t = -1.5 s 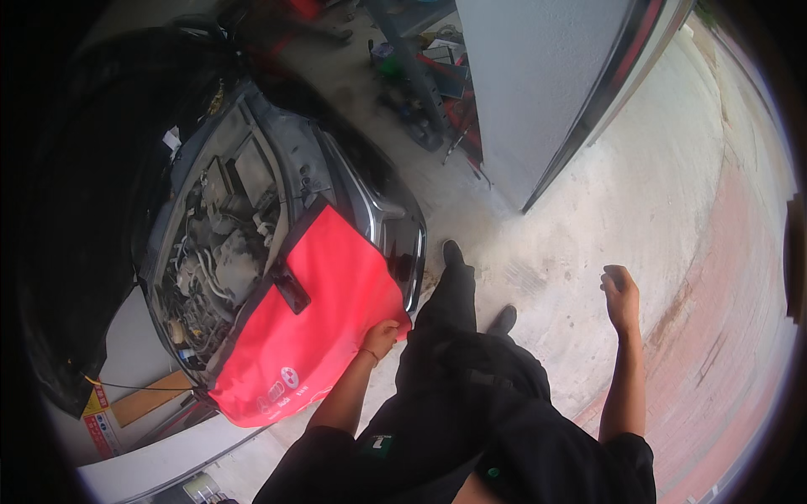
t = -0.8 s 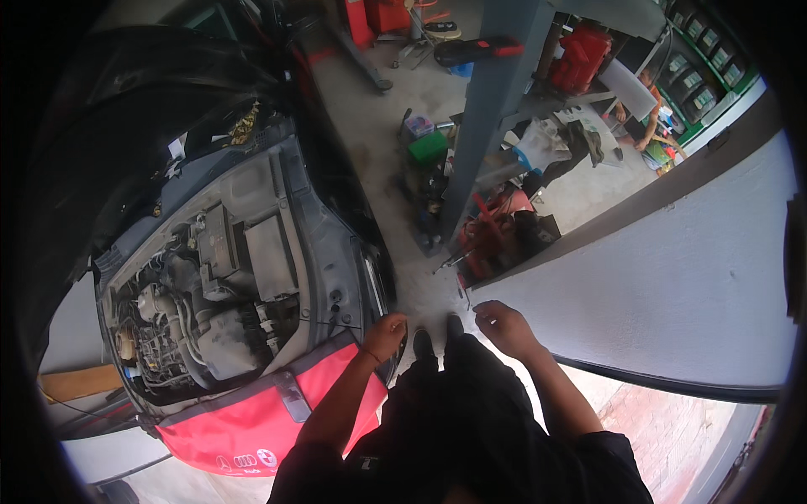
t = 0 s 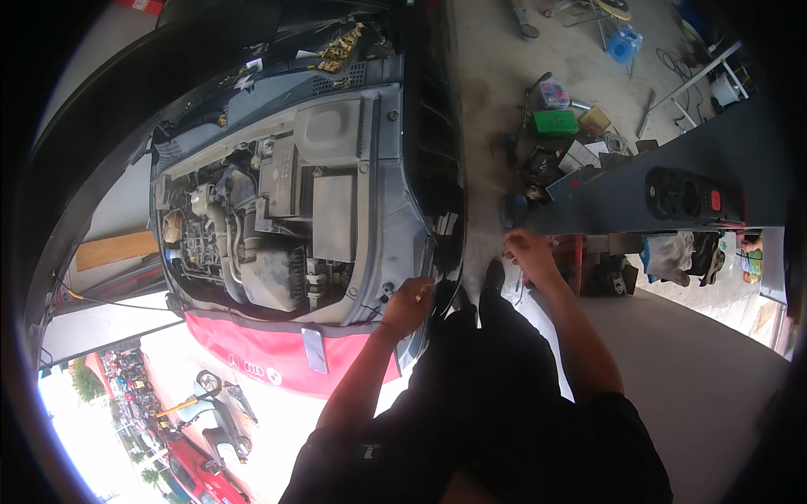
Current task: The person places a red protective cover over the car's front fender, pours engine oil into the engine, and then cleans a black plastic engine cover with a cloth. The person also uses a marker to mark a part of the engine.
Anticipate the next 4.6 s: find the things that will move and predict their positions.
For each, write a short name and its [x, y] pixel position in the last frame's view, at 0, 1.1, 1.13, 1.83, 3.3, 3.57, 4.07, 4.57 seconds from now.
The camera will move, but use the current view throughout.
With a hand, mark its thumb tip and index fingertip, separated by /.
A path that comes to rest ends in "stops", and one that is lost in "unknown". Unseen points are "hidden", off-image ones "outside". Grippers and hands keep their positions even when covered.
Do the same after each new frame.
small metal socket wrench: [520, 278] [538, 148] [541, 147] [533, 148] [533, 148] [533, 148] hidden hidden
white marker pen: hidden hidden hidden hidden [498, 157] [506, 163] [523, 204] [472, 326]
green marker cap: hidden hidden hidden hidden [507, 154] [511, 162] [523, 197] [470, 321]
left hand: [425, 292]/[428, 280] [426, 58]/[421, 63] [427, 56]/[422, 61] [433, 54]/[426, 57] [441, 30]/[432, 30] [447, 39]/[436, 39] [395, 284]/[385, 266] [421, 377]/[422, 363]
right hand: [507, 242]/[506, 238] [525, 142]/[527, 146] [525, 140]/[526, 144] [521, 115]/[524, 112] [501, 151]/[508, 155] [506, 157]/[514, 165] [515, 198]/[523, 194] [466, 329]/[470, 316]

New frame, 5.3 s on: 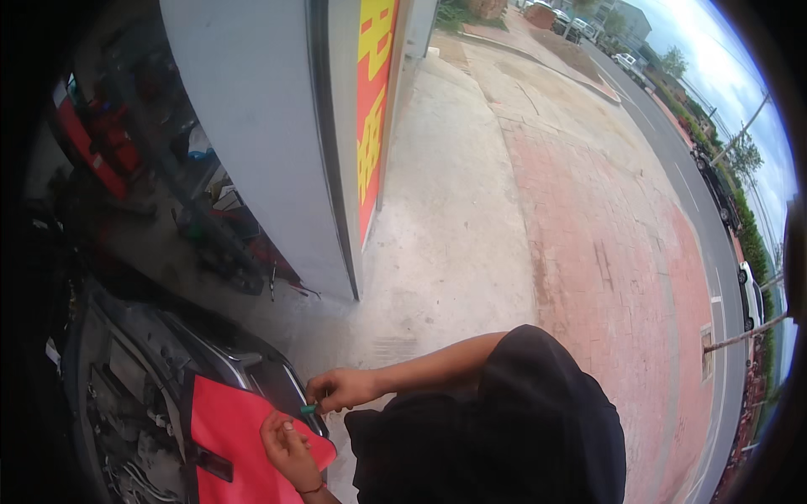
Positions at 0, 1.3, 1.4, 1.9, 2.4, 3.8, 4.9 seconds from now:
white marker pen: [319, 406] hidden hidden hidden hidden outside outside
green marker cap: [308, 409] hidden hidden hidden hidden hidden outside

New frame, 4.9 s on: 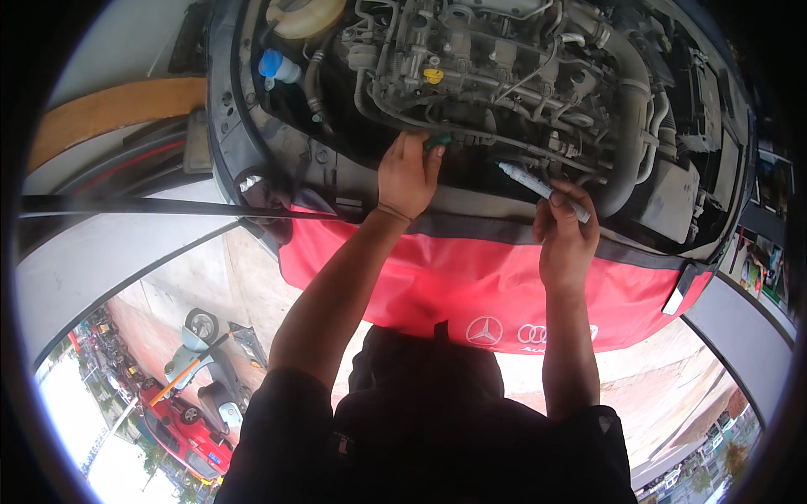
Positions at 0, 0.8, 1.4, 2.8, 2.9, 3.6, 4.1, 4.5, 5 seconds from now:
white marker pen: [543, 190] [482, 208] [309, 265] [252, 196] stops
green marker cap: [438, 141] [449, 212] [311, 251] [256, 203] stops
dark brown cloth: [267, 212] [267, 212] [267, 212] [288, 212] [281, 225] [290, 300] [294, 300] [340, 277] [338, 266]
crumpled silvery scrap: [250, 183] [250, 183] [250, 183] [276, 182] [271, 199] [280, 265] [291, 317] [349, 270] [336, 278]
left hand: [438, 149]/[426, 144] [426, 367]/[431, 369] [264, 297]/[276, 305] [283, 187]/[279, 164] [276, 199]/[277, 177] [286, 330]/[262, 282] [279, 311]/[272, 280] [270, 326]/[261, 288] [275, 359]/[278, 360]
right hand: [555, 203]/[552, 190] [533, 318]/[514, 319] [452, 329]/[453, 327] [363, 374]/[378, 362] [365, 373]/[379, 361] [284, 282]/[282, 271] [303, 312]/[313, 272] [342, 265]/[351, 234] [410, 267]/[448, 246]

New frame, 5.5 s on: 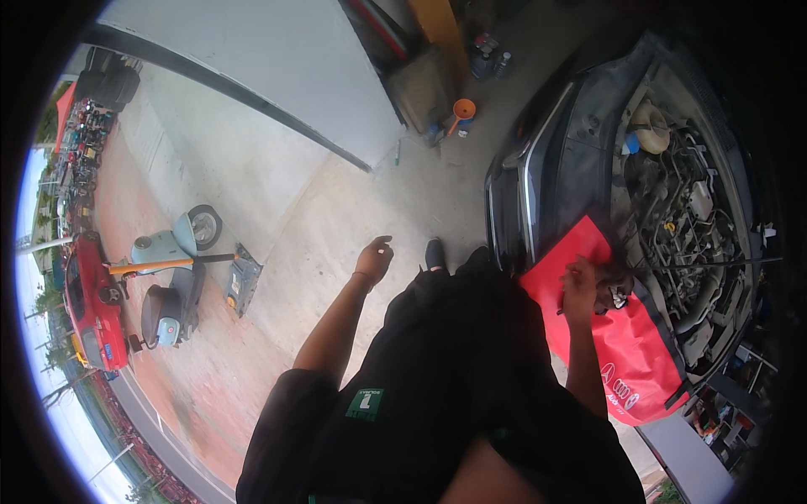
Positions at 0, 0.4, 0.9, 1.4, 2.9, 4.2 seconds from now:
dark brown cloth: [605, 285] [605, 285] [605, 285] [605, 285] [591, 295] [529, 183]
crumpled silvery scrap: [619, 297] [619, 297] [619, 297] [619, 297] hidden [633, 325]
left hand: [385, 253]/[386, 243] [346, 315]/[348, 313] [375, 194]/[380, 189] [398, 83]/[394, 78] [370, 168]/[373, 165] [518, 165]/[542, 154]
right hand: [570, 274]/[576, 260] [573, 278]/[574, 269] [561, 317]/[563, 313] [491, 377]/[499, 373] [605, 308]/[615, 314] [625, 328]/[626, 324]

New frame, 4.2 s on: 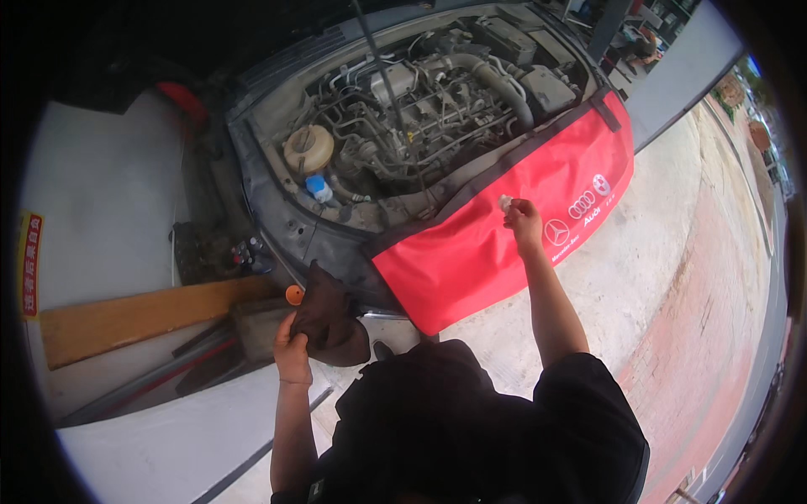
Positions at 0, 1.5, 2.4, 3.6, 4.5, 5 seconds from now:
dark brown cloth: [328, 320] [301, 277] [431, 280] [481, 362] [369, 277] [247, 248]
crumpled silvery scrap: [507, 204] [527, 233] stops
dusty black plastic engine cover: [261, 330] [261, 330] [261, 330] [245, 300] [172, 305] [203, 281]
left hand: [305, 337]/[301, 311] [296, 282]/[291, 263] [276, 345]/[269, 337] [250, 308]/[249, 311] [123, 314]/[127, 316] [173, 281]/[177, 276]
right hand: [509, 212]/[507, 207] [312, 278]/[303, 268] [430, 259]/[429, 259] [473, 345]/[485, 334] [380, 242]/[367, 248] [248, 244]/[248, 224]

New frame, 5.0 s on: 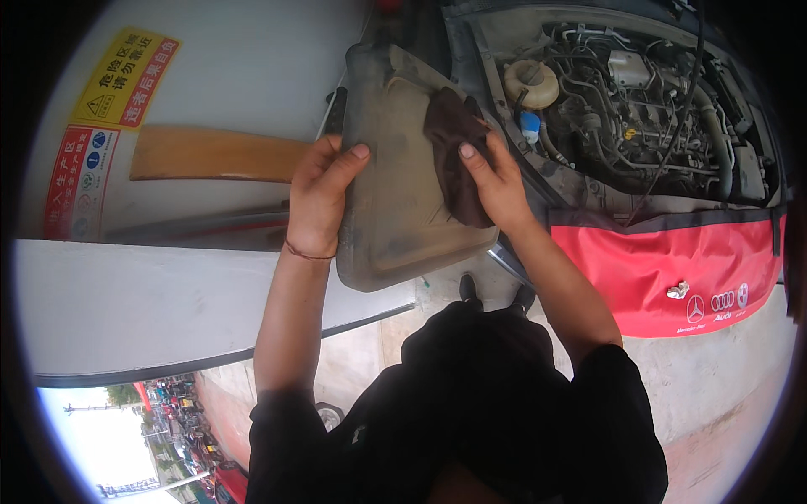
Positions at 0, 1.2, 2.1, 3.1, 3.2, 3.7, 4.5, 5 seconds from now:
dark brown cloth: [456, 154] [443, 107] [365, 144] [362, 155] [358, 174] [386, 145] [358, 196] [471, 119]
dusty black plastic engine cover: [410, 170] [401, 169] [411, 161] [410, 177] [409, 174] [412, 165] [402, 190] [411, 155]
left hand: [361, 150]/[365, 147] [344, 141]/[348, 141] [341, 138]/[350, 139] [327, 123]/[342, 136] [324, 125]/[340, 137] [349, 127]/[360, 131] [382, 210]/[383, 169] [371, 207]/[370, 149]
right hand: [469, 153]/[470, 130] [463, 83]/[462, 72] [387, 193]/[385, 135] [382, 171]/[369, 145] [381, 197]/[365, 172] [391, 126]/[382, 93] [379, 189]/[343, 180] [444, 65]/[437, 57]

